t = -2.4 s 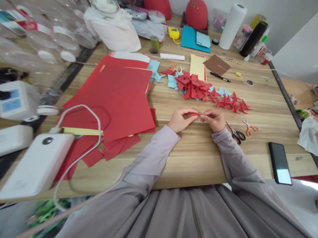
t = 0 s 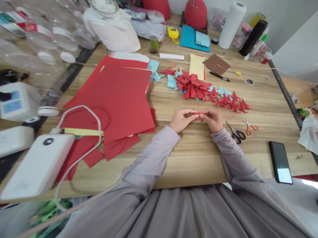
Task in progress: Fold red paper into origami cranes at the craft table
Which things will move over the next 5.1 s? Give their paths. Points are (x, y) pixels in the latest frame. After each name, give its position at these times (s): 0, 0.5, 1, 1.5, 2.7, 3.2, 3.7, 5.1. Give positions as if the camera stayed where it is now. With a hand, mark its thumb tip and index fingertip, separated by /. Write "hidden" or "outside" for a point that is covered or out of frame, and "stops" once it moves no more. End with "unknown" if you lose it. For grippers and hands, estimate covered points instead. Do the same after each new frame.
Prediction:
left hand: (200, 116)/(199, 114) (202, 118)/(200, 118) (200, 118)/(197, 122) (202, 119)/(200, 117) (201, 118)/(200, 108) (200, 115)/(199, 114) stops

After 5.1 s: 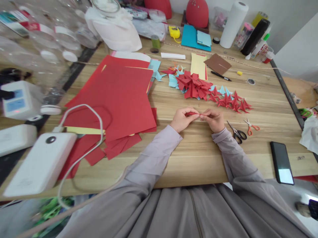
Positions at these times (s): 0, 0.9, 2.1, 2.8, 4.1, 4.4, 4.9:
left hand: (201, 115)/(200, 116) (200, 114)/(198, 114) (199, 113)/(197, 112) (202, 116)/(199, 113) (202, 117)/(199, 111) (201, 115)/(198, 110) (198, 111)/(193, 108)
right hand: (199, 117)/(202, 118) (200, 116)/(202, 117) (200, 116)/(200, 114) (198, 118)/(199, 117) (202, 113)/(207, 110) (202, 113)/(207, 112) (200, 115)/(201, 115)

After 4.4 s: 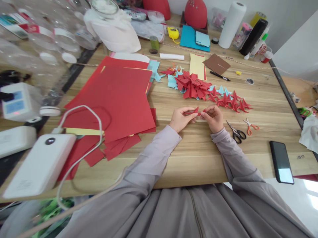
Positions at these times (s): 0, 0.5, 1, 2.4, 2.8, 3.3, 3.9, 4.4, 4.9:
left hand: (200, 115)/(197, 110) (197, 111)/(192, 108) (196, 111)/(192, 105) (198, 114)/(195, 107) (197, 113)/(193, 104) (198, 114)/(193, 110) stops
right hand: (200, 113)/(206, 112) (199, 115)/(200, 115) (206, 111)/(206, 110) (199, 116)/(200, 116) (199, 116)/(200, 116) (203, 112)/(203, 114) (204, 111)/(206, 109) (202, 112)/(200, 112) (198, 116)/(198, 113)

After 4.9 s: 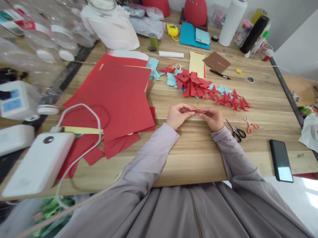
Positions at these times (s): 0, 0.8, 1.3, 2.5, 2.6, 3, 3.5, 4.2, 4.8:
left hand: (197, 113)/(193, 111) (197, 113)/(193, 110) (197, 113)/(193, 110) (198, 114)/(193, 111) (198, 114)/(193, 112) (198, 114)/(193, 112) (197, 112)/(191, 110) (200, 117)/(196, 114) (192, 105)/(196, 104)
right hand: (198, 115)/(198, 111) (198, 114)/(198, 112) (198, 114)/(199, 113) (206, 107)/(205, 105) (203, 109)/(204, 107) (207, 106)/(205, 106) (206, 108)/(206, 104) (197, 115)/(198, 116) (203, 110)/(201, 115)

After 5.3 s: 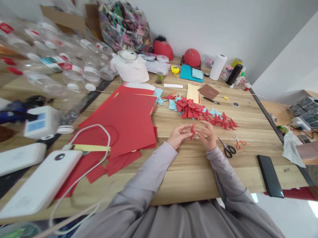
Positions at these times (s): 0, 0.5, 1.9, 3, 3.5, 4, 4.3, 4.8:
left hand: (194, 134)/(192, 127) (196, 137)/(191, 130) (195, 139)/(194, 136) (192, 135)/(194, 134) (196, 139)/(198, 137) (195, 138)/(198, 137) (195, 137)/(197, 136) (194, 136)/(196, 136)
right hand: (196, 132)/(194, 128) (196, 134)/(194, 132) (196, 138)/(193, 136) (204, 135)/(203, 136) (204, 145)/(201, 143) (204, 143)/(200, 143) (227, 146)/(225, 144) (223, 148)/(224, 146)

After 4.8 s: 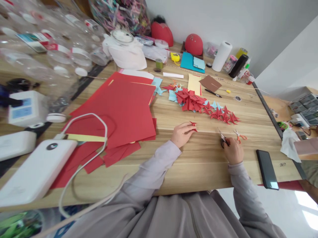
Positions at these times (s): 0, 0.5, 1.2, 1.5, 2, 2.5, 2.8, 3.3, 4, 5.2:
small folded red paper crane: (194, 126) (186, 121) stops
black-handled scissors: (224, 140) (201, 130) (198, 137) stops
left hand: (195, 130)/(197, 129) (188, 123)/(191, 123) stops
right hand: (224, 142)/(224, 141) (202, 133)/(198, 128) (200, 138)/(193, 139) (198, 138)/(193, 138) stops

